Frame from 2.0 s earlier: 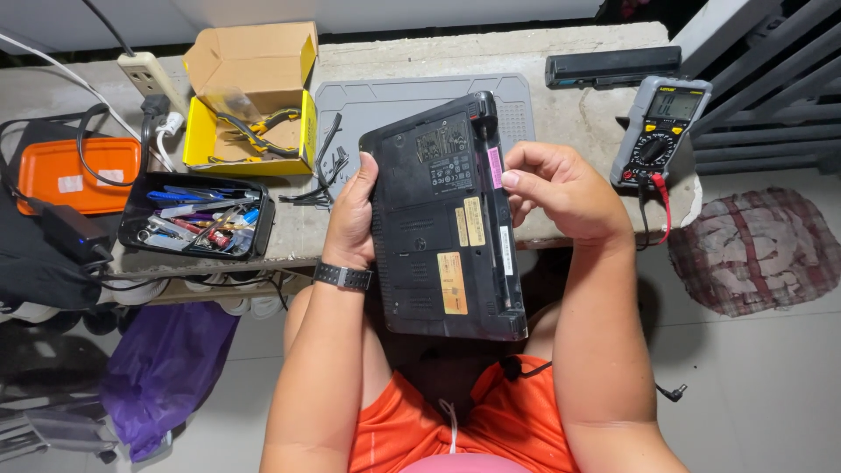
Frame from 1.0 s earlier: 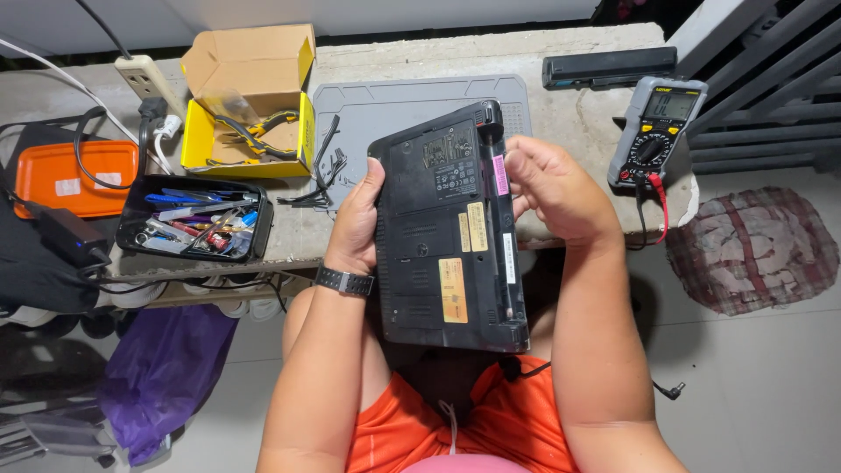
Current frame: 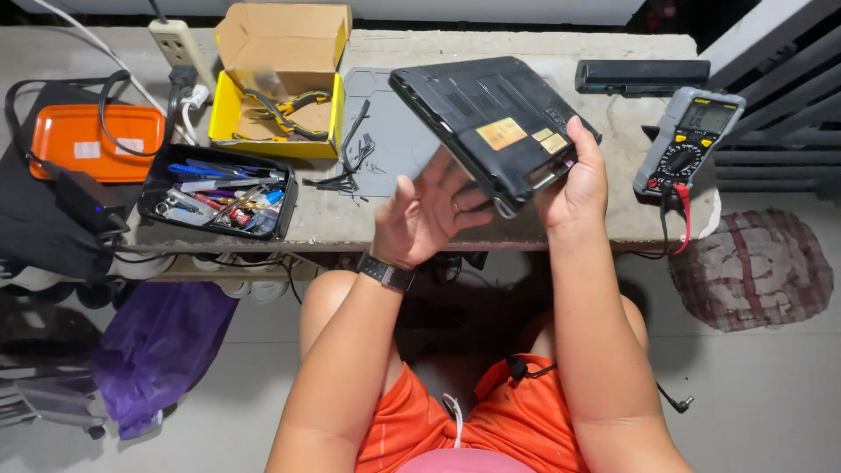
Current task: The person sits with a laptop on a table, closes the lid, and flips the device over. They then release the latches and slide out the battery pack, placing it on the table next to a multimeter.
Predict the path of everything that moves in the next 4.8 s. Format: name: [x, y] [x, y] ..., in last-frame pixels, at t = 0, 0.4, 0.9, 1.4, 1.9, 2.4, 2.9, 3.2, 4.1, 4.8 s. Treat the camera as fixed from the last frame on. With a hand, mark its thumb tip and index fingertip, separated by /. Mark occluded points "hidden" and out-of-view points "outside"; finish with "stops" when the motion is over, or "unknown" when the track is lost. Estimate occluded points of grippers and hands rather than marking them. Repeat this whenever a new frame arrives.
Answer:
small black laptop: [497, 129] [489, 129] [488, 131] [479, 92] [456, 130] [458, 149] [455, 150] [461, 152] [461, 139] [457, 140]
left hand: [397, 178]/[455, 138] [408, 189]/[457, 137] [413, 193]/[458, 138] [373, 168]/[413, 109] [382, 145]/[413, 127] [386, 147]/[418, 129] [384, 148]/[414, 128] [386, 148]/[417, 128] [403, 162]/[416, 129] [397, 159]/[428, 132]
right hand: [569, 114]/[557, 119] [556, 117]/[544, 115] [553, 116]/[535, 115] [536, 125]/[529, 125] [443, 189]/[480, 167] [419, 231]/[482, 205] [417, 234]/[479, 207] [422, 235]/[486, 207] [459, 237]/[499, 212] [506, 225]/[538, 184]

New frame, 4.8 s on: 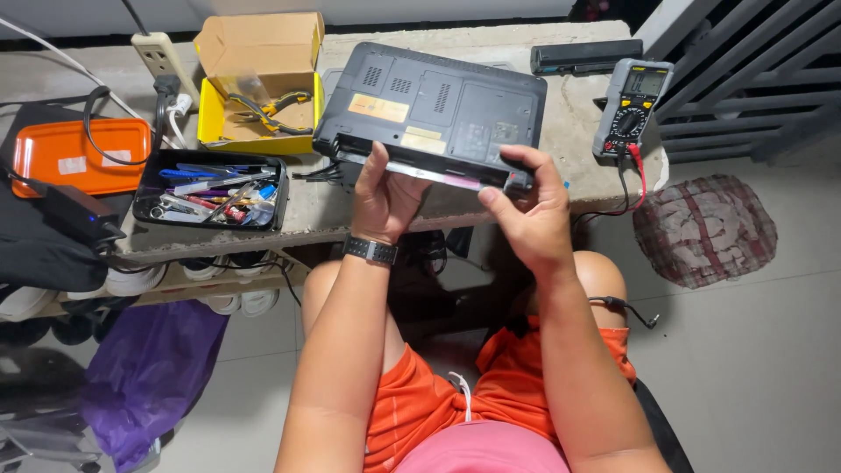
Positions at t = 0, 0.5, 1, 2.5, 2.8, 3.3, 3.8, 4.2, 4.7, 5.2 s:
small black laptop: [434, 116] [423, 116] [430, 119] [451, 79] [452, 85] [438, 94] [432, 105] [434, 108] stops
left hand: [380, 139]/[405, 113] [381, 145]/[398, 127] [387, 145]/[403, 131] [449, 134]/[452, 119] [448, 138]/[445, 126] [435, 141]/[429, 134] [428, 148]/[421, 134] [428, 151]/[421, 136] [426, 152]/[423, 147] [443, 158]/[437, 156]
right hand: [486, 189]/[509, 147] [481, 181]/[501, 140] [489, 186]/[512, 143] [544, 96]/[547, 79] [542, 106]/[545, 92] [541, 112]/[532, 100] [540, 119]/[531, 104] [537, 113]/[523, 99] [544, 115]/[526, 105] [553, 112]/[530, 103]

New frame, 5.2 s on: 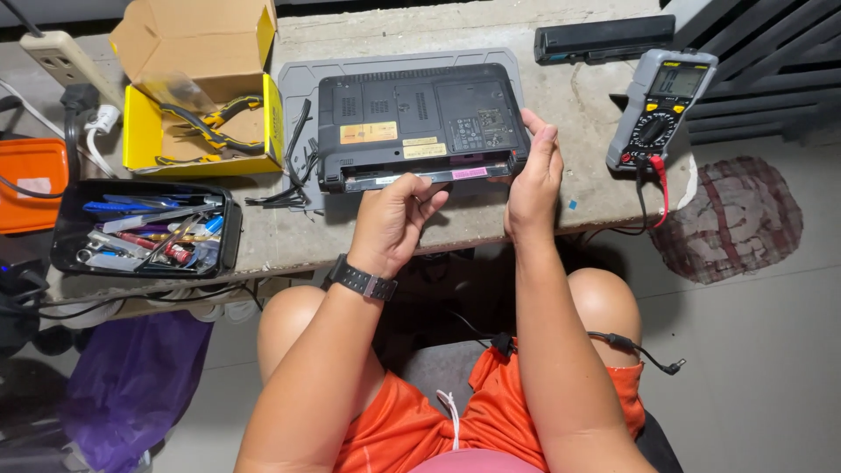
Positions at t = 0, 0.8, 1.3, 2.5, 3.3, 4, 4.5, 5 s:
left hand: [427, 184]/[421, 181] [410, 179]/[411, 172] [446, 189]/[431, 171] [445, 189]/[430, 172] [444, 188]/[428, 173] [444, 189]/[428, 174] [444, 185]/[431, 177] [416, 164]/[435, 164]
right hand: [559, 128]/[531, 112] [558, 128]/[529, 111] [559, 126]/[526, 109] [558, 125]/[528, 109] [557, 127]/[530, 112] [561, 128]/[531, 112] [557, 126]/[528, 110] [542, 133]/[545, 110]

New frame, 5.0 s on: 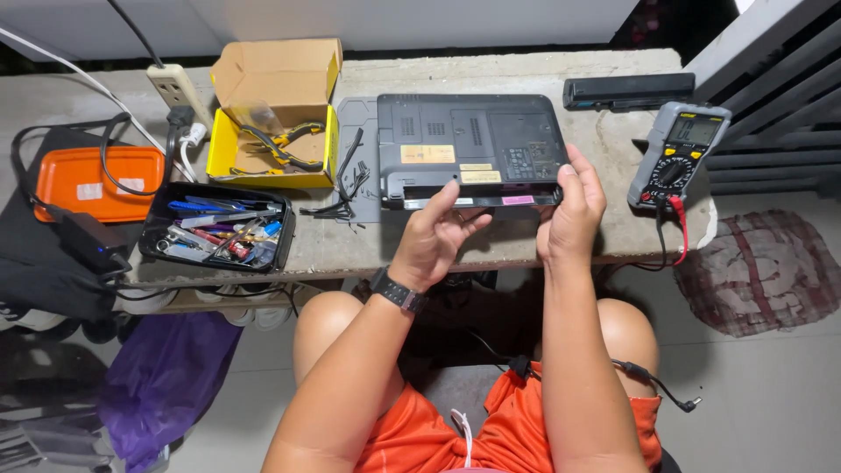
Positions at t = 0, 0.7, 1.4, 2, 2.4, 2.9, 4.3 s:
small black laptop: [470, 150] [484, 162] [480, 159] [492, 150] [489, 152] [492, 153] [487, 158]
left hand: [455, 186]/[471, 187] [429, 188]/[426, 174] [423, 185]/[417, 174] [438, 197]/[436, 182] [437, 213]/[436, 195] [439, 219]/[440, 194] [443, 235]/[436, 203]
right hand: [570, 167]/[574, 147] [605, 169]/[603, 142] [610, 161]/[589, 139] [548, 177]/[560, 162] [544, 178]/[556, 164] [548, 176]/[559, 161] [580, 184]/[561, 166]

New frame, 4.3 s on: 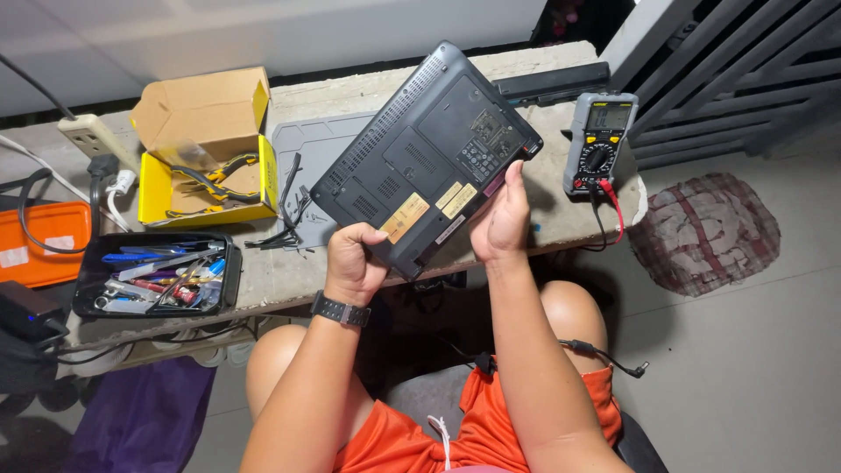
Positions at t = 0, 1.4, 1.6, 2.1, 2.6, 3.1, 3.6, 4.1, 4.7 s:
small black laptop: [427, 162] [432, 173] [430, 181] [400, 178] [396, 194] [403, 193] [384, 191] stops
left hand: [391, 243]/[381, 213] [375, 213]/[384, 190] [359, 199]/[375, 183] [351, 196]/[359, 187] [359, 210]/[352, 214] [374, 214]/[353, 215] [342, 188]/[334, 169] [347, 160]/[358, 162] [378, 184]/[366, 213]
right hand: [524, 173]/[505, 158] [501, 157]/[502, 138] [495, 156]/[497, 134] [436, 158]/[449, 137] [432, 178]/[438, 152] [437, 176]/[450, 146] [218, 238]/[206, 238] [204, 233]/[213, 244] [387, 185]/[397, 143]

